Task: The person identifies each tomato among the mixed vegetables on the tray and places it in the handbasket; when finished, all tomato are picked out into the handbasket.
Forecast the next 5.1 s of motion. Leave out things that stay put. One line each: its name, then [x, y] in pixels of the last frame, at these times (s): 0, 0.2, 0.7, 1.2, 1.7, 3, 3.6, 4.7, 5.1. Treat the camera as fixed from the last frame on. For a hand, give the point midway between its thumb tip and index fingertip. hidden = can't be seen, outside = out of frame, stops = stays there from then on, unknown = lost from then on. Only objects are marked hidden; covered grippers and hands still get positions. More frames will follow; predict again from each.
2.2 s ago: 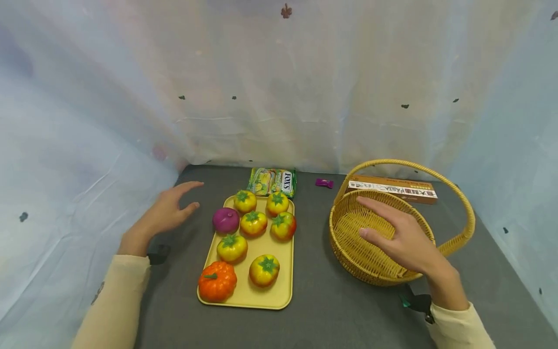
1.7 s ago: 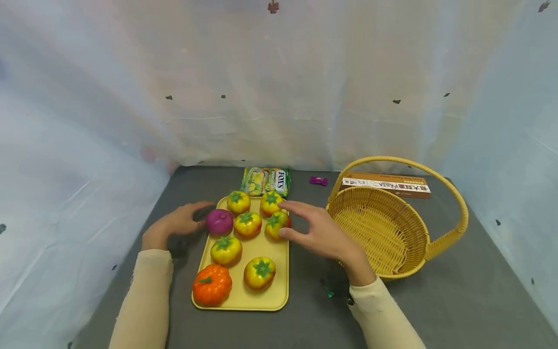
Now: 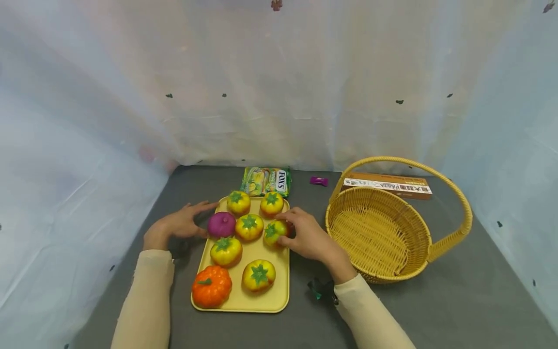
yellow-red tomato: [276, 234] [276, 235] [276, 237] [299, 233] [369, 235] [336, 234] stops
yellow-red tomato: [258, 275] [258, 275] [258, 275] [258, 275] [258, 275] [258, 275] [258, 275] [364, 254] [366, 255]
right hand: [272, 230] [272, 233] [273, 235] [300, 231] [375, 236] [333, 244] [265, 273] [366, 252] [367, 251]

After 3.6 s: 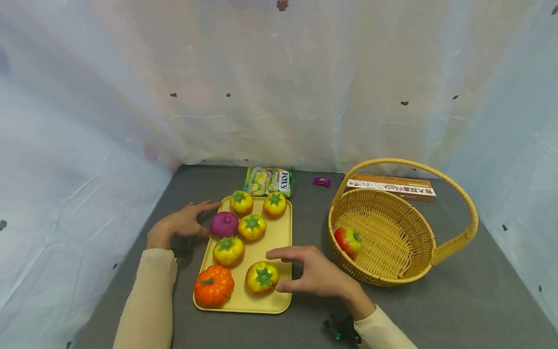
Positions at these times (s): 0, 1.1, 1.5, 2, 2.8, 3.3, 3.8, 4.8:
yellow-red tomato: [262, 277] [368, 256] [370, 257] [356, 249] [348, 236] [342, 225] stops
yellow-red tomato: [252, 228] [252, 228] [252, 228] [252, 228] [252, 228] [252, 228] [251, 227] [328, 249]
right hand: [268, 274] [371, 254] [371, 253] [352, 246] [305, 226] [260, 218] [249, 224] [331, 246]

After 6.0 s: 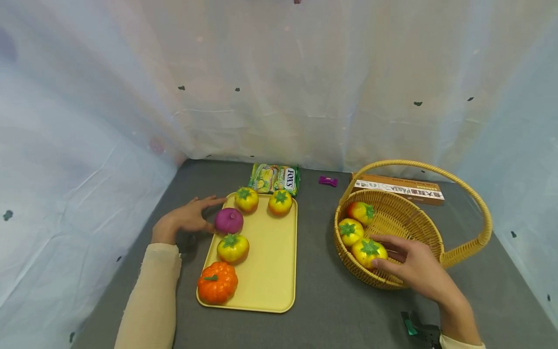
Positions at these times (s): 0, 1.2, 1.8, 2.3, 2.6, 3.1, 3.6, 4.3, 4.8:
yellow-red tomato: [370, 253] [351, 230] stops
yellow-red tomato: [280, 203] [280, 203] [279, 202] [281, 201] [279, 202] [288, 206] [375, 244] [383, 263] [369, 258]
right hand: [368, 251] [294, 208] [277, 201] [276, 197] [273, 199] [287, 205] [377, 243] [381, 260] [364, 254]

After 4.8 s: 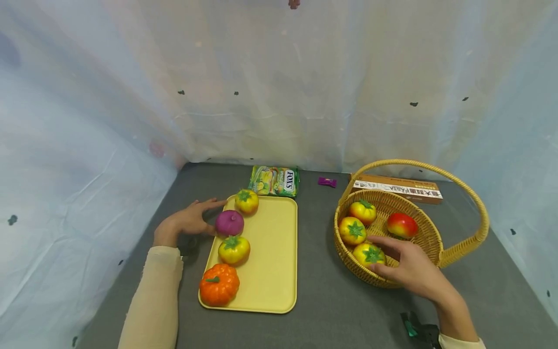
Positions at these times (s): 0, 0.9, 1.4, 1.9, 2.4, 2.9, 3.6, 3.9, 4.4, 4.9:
yellow-red tomato: [369, 256] [360, 246] [354, 240] stops
yellow-red tomato: [234, 250] [234, 250] [234, 250] [233, 249] [260, 248] [370, 252] [400, 263] [385, 262] stops
right hand: [364, 253] [312, 239] [254, 236] [231, 249] [261, 247] [374, 250] [399, 261] [386, 261] [381, 257] [352, 229]

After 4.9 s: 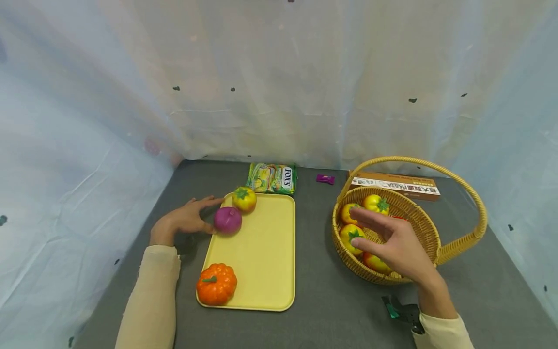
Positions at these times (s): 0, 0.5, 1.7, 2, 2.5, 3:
yellow-red tomato: [244, 200] [244, 200] [242, 202] [246, 201] [286, 214] [371, 227]
right hand: [350, 227] [287, 205] [236, 199] [241, 198] [283, 213] [369, 225]

